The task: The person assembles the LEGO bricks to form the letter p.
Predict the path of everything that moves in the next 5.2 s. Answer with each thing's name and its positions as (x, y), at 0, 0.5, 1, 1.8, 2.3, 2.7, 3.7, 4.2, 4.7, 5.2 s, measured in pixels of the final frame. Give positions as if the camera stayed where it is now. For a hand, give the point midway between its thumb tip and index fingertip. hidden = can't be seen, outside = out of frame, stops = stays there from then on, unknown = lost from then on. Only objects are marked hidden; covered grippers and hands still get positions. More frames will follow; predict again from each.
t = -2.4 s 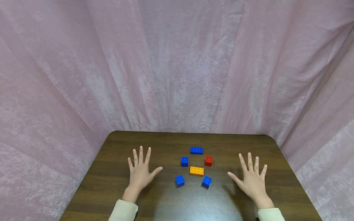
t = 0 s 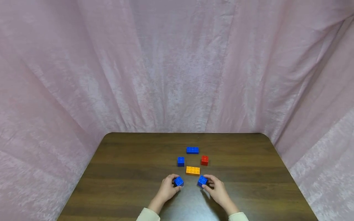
small blue square brick: (179, 182) (179, 183) (178, 182) (178, 177) (179, 176) (179, 176) (179, 177) (181, 176) (185, 178) (187, 179)
small blue square brick: (202, 181) (203, 182) (202, 181) (203, 178) (200, 178) (195, 180) (189, 184) stops
left hand: (179, 182) (179, 183) (178, 183) (178, 177) (178, 177) (178, 177) (178, 177) (180, 177) (184, 178) (185, 179)
right hand: (201, 180) (201, 181) (201, 181) (202, 177) (199, 176) (194, 178) (188, 182) stops

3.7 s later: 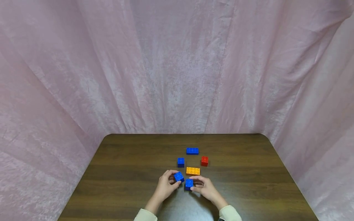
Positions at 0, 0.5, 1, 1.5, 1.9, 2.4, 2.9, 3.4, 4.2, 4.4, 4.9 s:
small blue square brick: (179, 177) (181, 176) (185, 179) (187, 179) stops
left hand: (178, 177) (180, 177) (184, 179) stops
right hand: (188, 182) (189, 182) (189, 182) (189, 182) (189, 183) (189, 182) (189, 182) (189, 183) (189, 183) (189, 183) (195, 173)

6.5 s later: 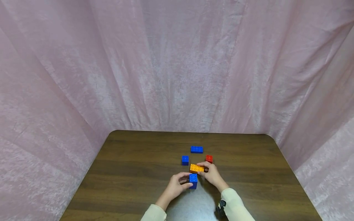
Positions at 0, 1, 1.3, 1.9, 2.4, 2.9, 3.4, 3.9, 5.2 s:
long yellow brick: (197, 169) (199, 168) (199, 172) (198, 175) stops

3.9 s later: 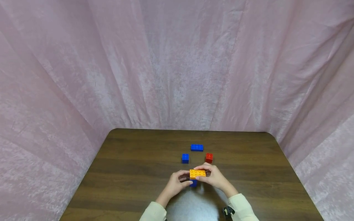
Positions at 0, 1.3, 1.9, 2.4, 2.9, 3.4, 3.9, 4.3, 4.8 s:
right hand: (194, 173) (194, 171) (198, 162) (200, 154) (191, 153) (187, 153) (186, 155) stops

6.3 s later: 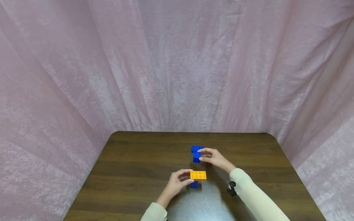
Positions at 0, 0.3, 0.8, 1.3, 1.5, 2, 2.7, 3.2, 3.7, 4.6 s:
small blue square brick: (197, 157) (198, 158) (198, 161) (197, 168) (197, 170) (196, 172) stops
right hand: (197, 154) (199, 155) (199, 158) (198, 166) (198, 168) (197, 170) (195, 170) stops

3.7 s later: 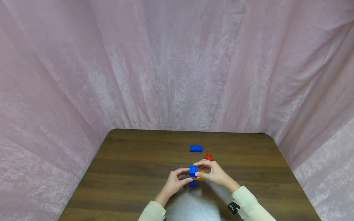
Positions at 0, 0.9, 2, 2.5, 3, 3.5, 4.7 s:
right hand: (193, 169) (192, 170) (194, 167) (206, 153) (209, 151) (207, 156) (208, 156)

